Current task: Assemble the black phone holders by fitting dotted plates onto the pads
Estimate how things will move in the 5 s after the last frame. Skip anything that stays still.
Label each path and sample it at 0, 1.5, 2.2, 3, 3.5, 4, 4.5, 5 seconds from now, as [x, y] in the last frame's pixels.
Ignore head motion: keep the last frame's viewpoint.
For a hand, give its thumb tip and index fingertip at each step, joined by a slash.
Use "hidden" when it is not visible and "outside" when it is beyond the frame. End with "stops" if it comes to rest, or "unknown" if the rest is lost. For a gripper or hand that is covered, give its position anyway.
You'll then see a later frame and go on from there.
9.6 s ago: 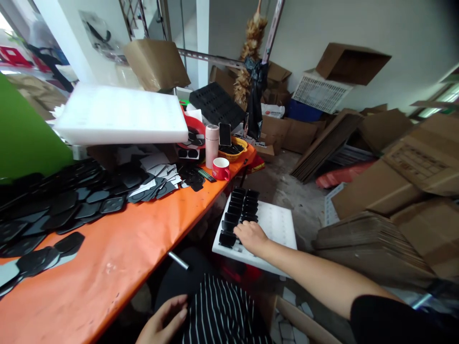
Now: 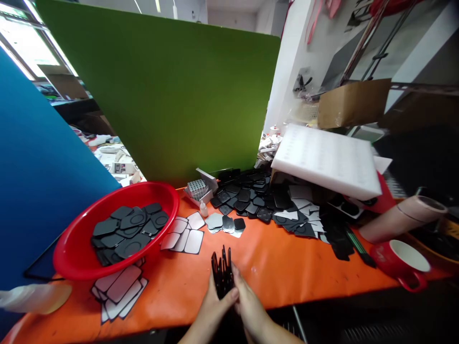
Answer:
black folding phone holder: [222, 272] [180, 270] [160, 270] [149, 285] [168, 289] [163, 290] [178, 286] [180, 288]
black folding phone holder: hidden [218, 265] [217, 258] [218, 258] [218, 253] [217, 267] stops
left hand: [234, 286]/[219, 259] [188, 266]/[190, 257] [176, 266]/[176, 260] [162, 274]/[163, 273] [177, 280]/[179, 277] [172, 281]/[175, 278] [185, 279]/[189, 276] [188, 279]/[193, 278]
right hand: [235, 271]/[225, 265] [238, 258]/[237, 261] [203, 289]/[201, 263] [209, 292]/[205, 271] [196, 282]/[196, 259] [216, 282]/[213, 258] [217, 266]/[210, 256] [216, 255]/[213, 259]

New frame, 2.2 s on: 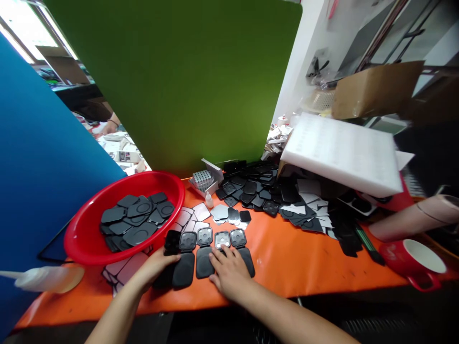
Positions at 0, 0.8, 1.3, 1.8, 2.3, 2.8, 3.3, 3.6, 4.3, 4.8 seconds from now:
black folding phone holder: [168, 258] [158, 272] [175, 277] [171, 277] [186, 275] [188, 276] [207, 273] [218, 273] [250, 282] [258, 279]
left hand: [183, 255]/[183, 249] [170, 263]/[170, 261] [184, 269]/[186, 266] [180, 269]/[182, 266] [193, 268]/[196, 265] [195, 268]/[200, 267] [213, 268]/[217, 266] [224, 271]/[227, 265] [255, 291]/[258, 274] [256, 302]/[258, 267]
right hand: [210, 278]/[207, 253] [216, 282]/[212, 261] [203, 271]/[202, 249] [222, 272]/[220, 249] [223, 256]/[216, 246] [222, 246]/[219, 249] [240, 264]/[237, 248] [259, 266]/[253, 255] [305, 295]/[300, 307] [272, 277]/[266, 279]

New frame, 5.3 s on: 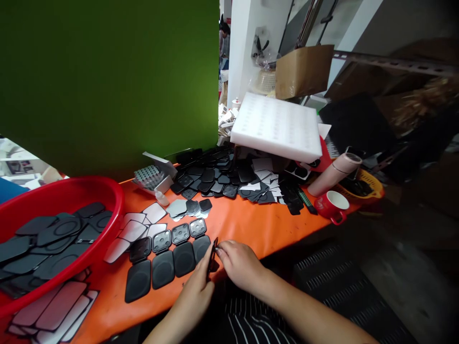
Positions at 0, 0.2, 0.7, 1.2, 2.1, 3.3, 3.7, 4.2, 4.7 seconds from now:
black folding phone holder: [212, 260] [212, 263] [213, 256] [209, 255] [206, 273] [190, 261] [193, 275] [183, 267] [193, 275]
thin silver metal rod: [221, 254] [221, 253] [220, 252] [213, 254] [216, 247] [209, 254] [221, 271] [215, 263] [222, 275]
left hand: [209, 282]/[213, 246] [209, 283]/[212, 248] [209, 276]/[213, 246] [213, 271]/[210, 242] [210, 257]/[215, 246] [201, 259]/[206, 246] [201, 282]/[212, 258] [195, 255]/[194, 245] [201, 280]/[212, 261]
right hand: [220, 251]/[220, 256] [220, 254]/[220, 259] [209, 262]/[216, 259] [215, 256]/[213, 259] [218, 241]/[212, 253] [209, 251]/[212, 264] [212, 256]/[213, 268] [210, 249]/[205, 264] [212, 258]/[211, 268]

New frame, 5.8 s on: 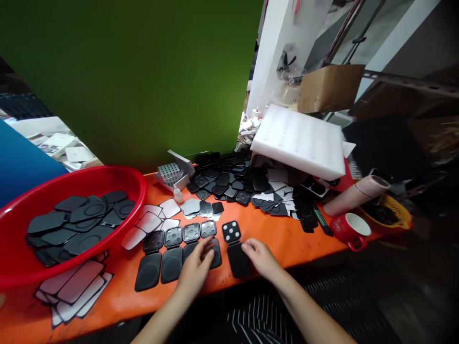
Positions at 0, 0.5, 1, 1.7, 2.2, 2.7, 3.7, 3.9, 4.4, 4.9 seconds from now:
black folding phone holder: [236, 250] [236, 238] stops
black folding phone holder: [212, 243] [212, 243] [215, 238] [214, 256] [215, 256] [212, 263] [210, 257] [205, 254] outside outside
thin silver metal rod: [248, 246] [252, 240] [250, 238] [221, 249] [219, 256] [223, 254] [215, 263] [213, 261] [198, 297] [212, 286]
left hand: [214, 250]/[215, 238] [214, 260]/[212, 241] [215, 257]/[216, 239] [213, 268]/[220, 249] [215, 273]/[219, 248] [215, 279]/[221, 252] [216, 268]/[213, 241] [214, 267]/[211, 240] [197, 303]/[197, 262] outside/[199, 295]
right hand: [243, 245]/[243, 253] [249, 240]/[247, 238] [249, 238]/[245, 233] [225, 250]/[220, 250] [216, 265]/[218, 259] [224, 254]/[218, 260] [212, 266]/[216, 269] [207, 265]/[212, 268] [201, 299]/[200, 303] outside

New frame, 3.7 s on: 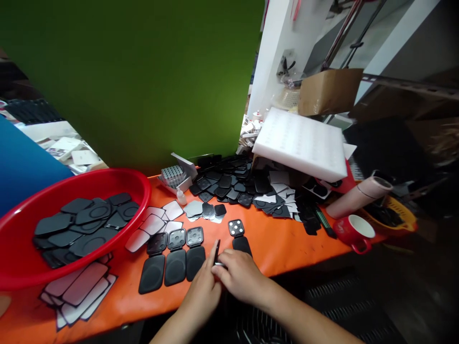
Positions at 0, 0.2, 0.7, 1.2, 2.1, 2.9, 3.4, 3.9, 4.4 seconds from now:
black folding phone holder: [217, 257] [211, 254] [194, 327] outside [239, 287] [226, 287] [210, 276] [211, 275] [207, 270]
thin silver metal rod: [219, 265] [217, 263] [203, 299] [216, 288] [237, 271] [238, 289] hidden hidden hidden
left hand: [220, 270]/[217, 243] [218, 269]/[215, 242] [202, 305]/[201, 264] outside/[204, 297] [234, 284]/[232, 272] [217, 293]/[227, 271] [209, 285]/[213, 264] [213, 279]/[217, 267] [211, 272]/[214, 260]
right hand: [216, 267]/[220, 271] [211, 267]/[216, 270] [206, 301]/[205, 305] outside [240, 271]/[239, 283] [229, 268]/[228, 281] [217, 272]/[213, 279] [215, 270]/[214, 284] [216, 264]/[219, 283]

